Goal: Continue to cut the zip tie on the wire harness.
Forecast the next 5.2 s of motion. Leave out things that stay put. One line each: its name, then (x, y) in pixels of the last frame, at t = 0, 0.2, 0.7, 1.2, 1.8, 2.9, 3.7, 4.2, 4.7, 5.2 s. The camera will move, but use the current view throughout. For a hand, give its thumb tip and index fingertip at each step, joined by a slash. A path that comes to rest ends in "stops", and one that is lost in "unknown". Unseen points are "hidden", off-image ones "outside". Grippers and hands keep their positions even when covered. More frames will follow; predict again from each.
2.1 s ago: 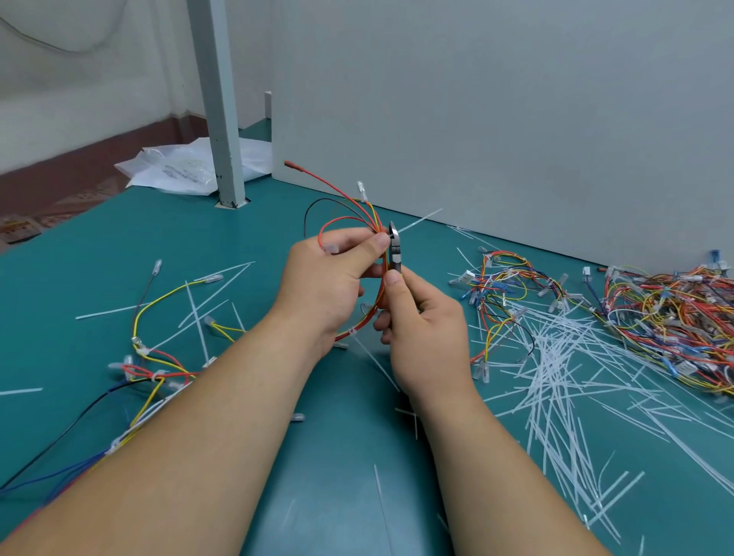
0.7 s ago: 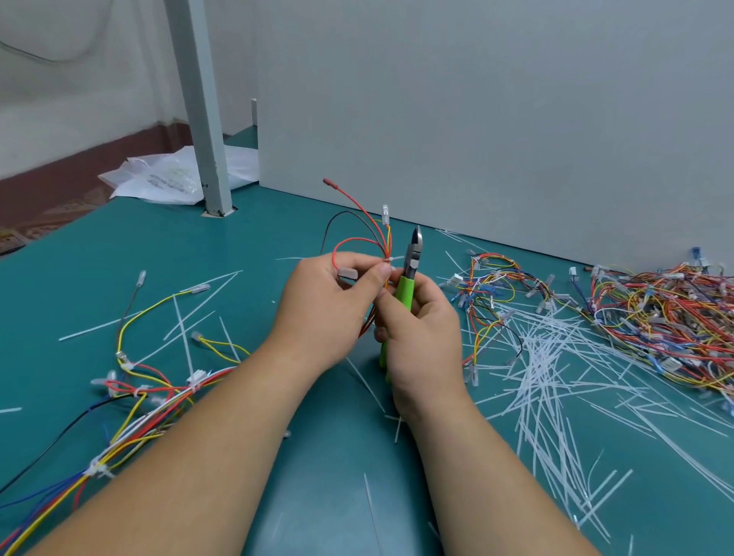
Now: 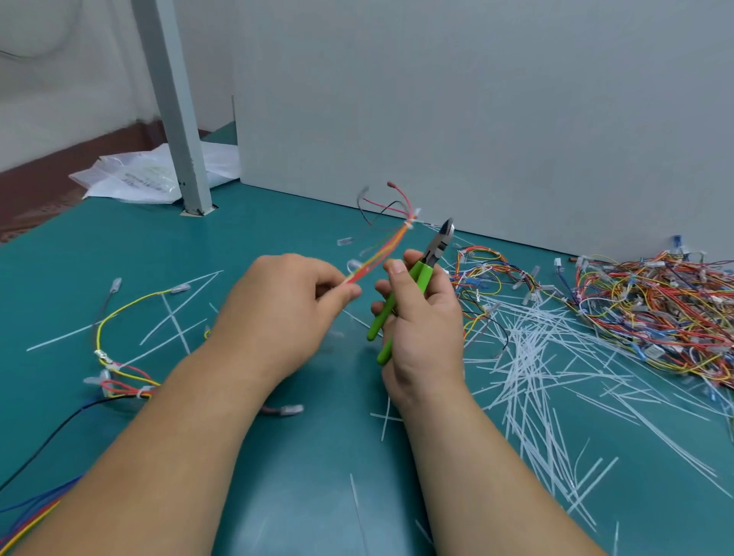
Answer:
multicolored wire harness: (356, 275) (348, 258) (366, 280) (377, 343) (347, 357) (339, 348) (336, 345) (337, 344) (336, 344) (331, 342)
green-handled wire cutters: (417, 280) (389, 285) (421, 286) (450, 287) (423, 280) (379, 279) (368, 276) stops
left hand: (360, 282)/(346, 294) (356, 259)/(348, 268) (352, 274)/(343, 261) (385, 348)/(362, 373) (378, 258)/(390, 266) (356, 231)/(365, 249) (355, 240)/(366, 246) (357, 244)/(367, 249) (355, 240)/(361, 246) (356, 236)/(361, 244)
right hand: (391, 264)/(400, 258) (356, 273)/(364, 272) (387, 276)/(406, 267) (425, 272)/(442, 267) (394, 265)/(407, 256) (361, 263)/(354, 264) (355, 271)/(339, 271) (358, 271)/(343, 274) (352, 271)/(341, 266) (352, 270)/(344, 255)

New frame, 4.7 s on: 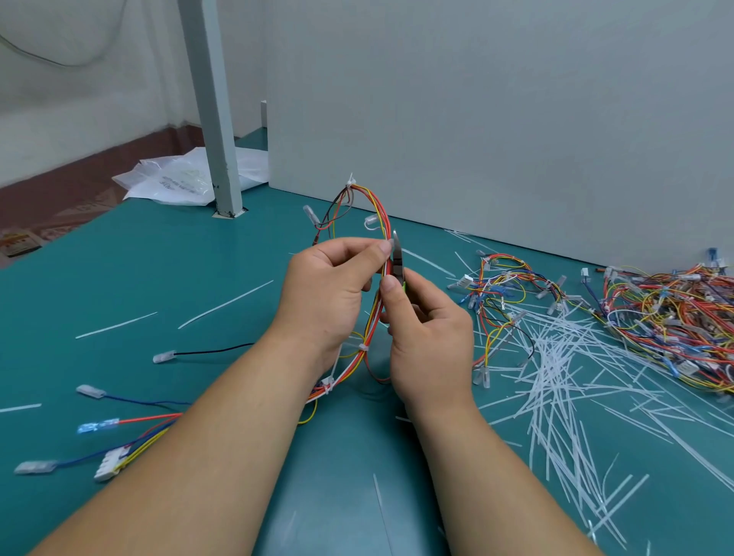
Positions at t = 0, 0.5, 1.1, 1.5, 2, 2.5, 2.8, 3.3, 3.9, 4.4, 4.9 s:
multicolored wire harness: (364, 346) (359, 344) (359, 344) (358, 345) (367, 319) (392, 324) (406, 321) (402, 311) (382, 288) (387, 289) (393, 294)
green-handled wire cutters: (398, 280) (399, 280) (397, 276) (425, 300) (418, 306) (449, 308) (457, 310) (451, 305) (430, 305) (434, 305) (438, 303)
left hand: (385, 245)/(391, 251) (386, 241)/(392, 249) (383, 242)/(388, 247) (384, 244)/(388, 249) (357, 221)/(360, 241) (386, 334)/(389, 309) (408, 334)/(413, 301) (405, 314)/(404, 312) (401, 283)/(399, 272) (397, 294)/(416, 269) (406, 303)/(416, 247)
right hand: (383, 275)/(374, 270) (384, 274)/(376, 259) (386, 275)/(369, 272) (401, 278)/(405, 286) (389, 283)/(393, 290) (446, 267)/(448, 278) (453, 267)/(460, 274) (449, 265)/(450, 267) (391, 282)/(406, 271) (396, 281)/(407, 271) (406, 274)/(415, 268)

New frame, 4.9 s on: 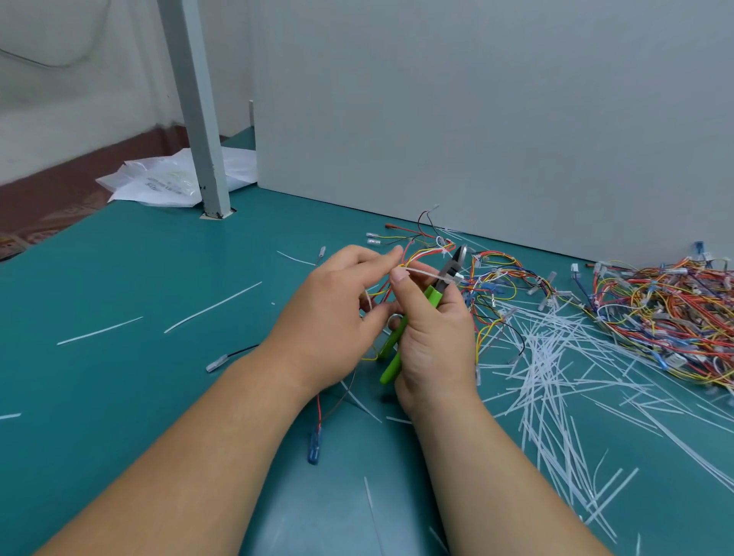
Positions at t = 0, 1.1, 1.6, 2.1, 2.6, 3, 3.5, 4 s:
multicolored wire harness: (382, 293) (394, 324) (388, 327) (379, 329) (373, 329) (375, 319) (336, 278) (342, 280)
green-handled wire cutters: (428, 302) (432, 304) (431, 303) (427, 302) (422, 305) (427, 304) (388, 297) (382, 296)
left hand: (395, 302)/(404, 246) (389, 273)/(408, 278) (380, 273)/(386, 288) (385, 281)/(399, 293) (378, 283)/(386, 284) (380, 268)/(388, 272) (332, 226)/(343, 224) (341, 229)/(351, 216)
right hand: (395, 273)/(404, 267) (406, 272)/(406, 270) (403, 273)/(404, 271) (397, 272)/(401, 275) (396, 274)/(393, 272) (406, 270)/(400, 271) (362, 312)/(366, 265) (356, 312)/(346, 268)

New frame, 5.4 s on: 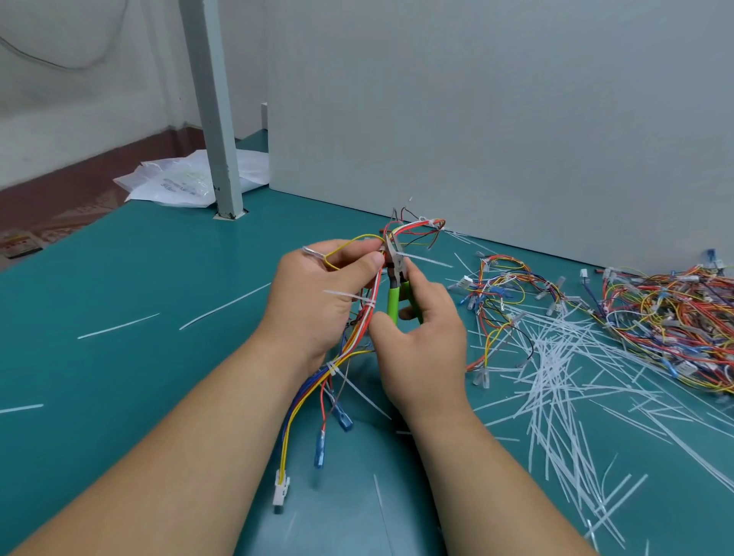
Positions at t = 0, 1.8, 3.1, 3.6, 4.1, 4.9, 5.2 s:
multicolored wire harness: (369, 302) hidden hidden (460, 294) (450, 294) (397, 293) (386, 305)
green-handled wire cutters: (399, 292) hidden hidden hidden (430, 319) (416, 292) (409, 293)
left hand: (380, 258)/(385, 248) (298, 217)/(314, 249) (400, 304)/(413, 261) (376, 301)/(378, 307) (364, 305)/(385, 305) (402, 282)/(415, 271) (397, 277)/(405, 290)

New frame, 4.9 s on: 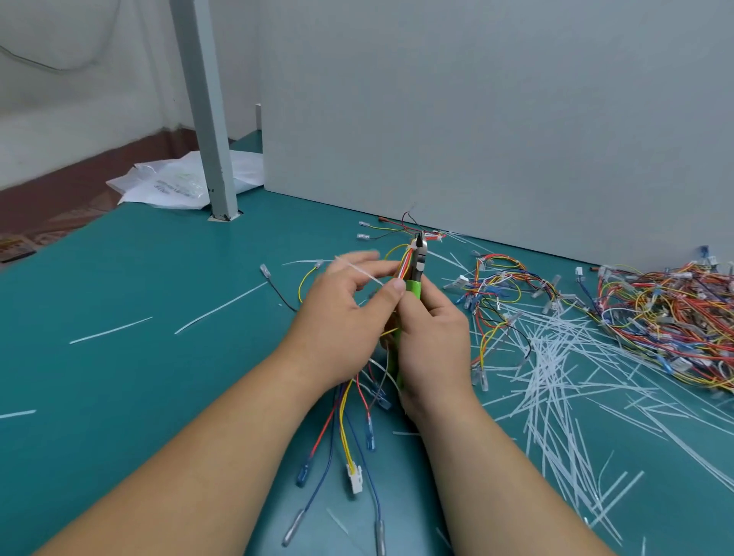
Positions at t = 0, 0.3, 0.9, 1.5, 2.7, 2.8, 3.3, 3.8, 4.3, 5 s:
multicolored wire harness: (392, 293) (381, 305) (380, 298) (379, 308) (393, 296) (378, 286) (368, 291) (381, 294) (408, 295) (387, 301)
green-handled wire cutters: (412, 292) (404, 293) (400, 288) (406, 289) (437, 304) (435, 302) (409, 303) (420, 302) (450, 312) (432, 301)
left hand: (397, 282)/(410, 271) (392, 277)/(400, 290) (388, 265)/(395, 277) (392, 269)/(400, 288) (403, 299)/(410, 293) (391, 288)/(395, 285) (373, 291)/(371, 283) (389, 302)/(386, 272) (350, 245)/(349, 275) (396, 289)/(393, 287)
right hand: (393, 291)/(381, 281) (381, 297)/(363, 286) (392, 274)/(367, 271) (397, 276)/(379, 269) (428, 277)/(420, 291) (426, 271)/(419, 286) (381, 289)/(378, 291) (387, 293)/(395, 288) (422, 282)/(445, 283) (396, 285)/(415, 283)

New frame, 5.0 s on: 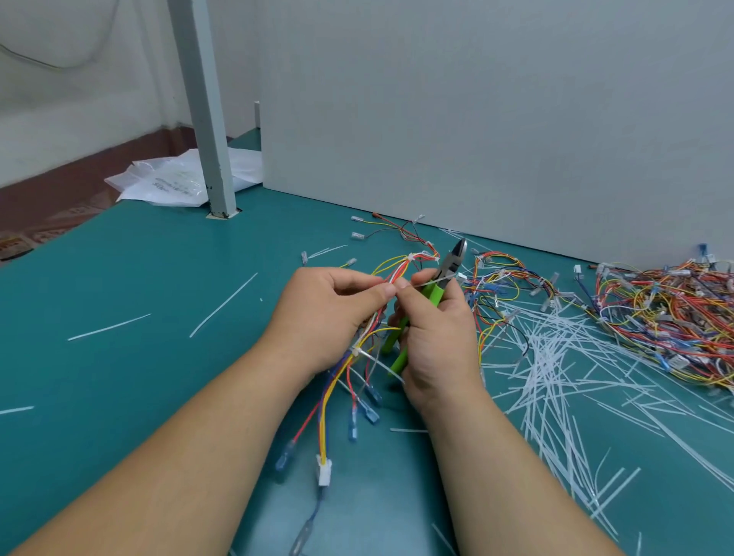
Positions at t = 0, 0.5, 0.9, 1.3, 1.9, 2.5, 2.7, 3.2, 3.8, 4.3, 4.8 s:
multicolored wire harness: (384, 298) (378, 300) (360, 287) (347, 276) (390, 292) (415, 299) (439, 290) (438, 290) (433, 297) (432, 301) (435, 303)
green-handled wire cutters: (430, 298) (429, 297) (428, 302) (398, 303) (419, 306) (449, 305) (465, 308) (468, 311) (465, 310) (455, 314) (455, 312)
left hand: (393, 286)/(391, 284) (386, 292)/(388, 306) (369, 266)/(371, 279) (352, 255)/(360, 262) (396, 278)/(406, 295) (364, 263)/(368, 261) (361, 258)/(357, 289) (357, 289)/(355, 292) (295, 218)/(301, 230) (357, 319)/(383, 292) (372, 317)/(375, 319)
right hand: (393, 282)/(413, 280) (386, 282)/(410, 279) (425, 272)/(412, 275) (394, 272)/(366, 282) (399, 278)/(401, 281) (422, 274)/(434, 270) (460, 264)/(457, 263) (476, 266)/(468, 263) (463, 267)/(457, 267) (458, 266)/(448, 267) (464, 266)/(457, 268)

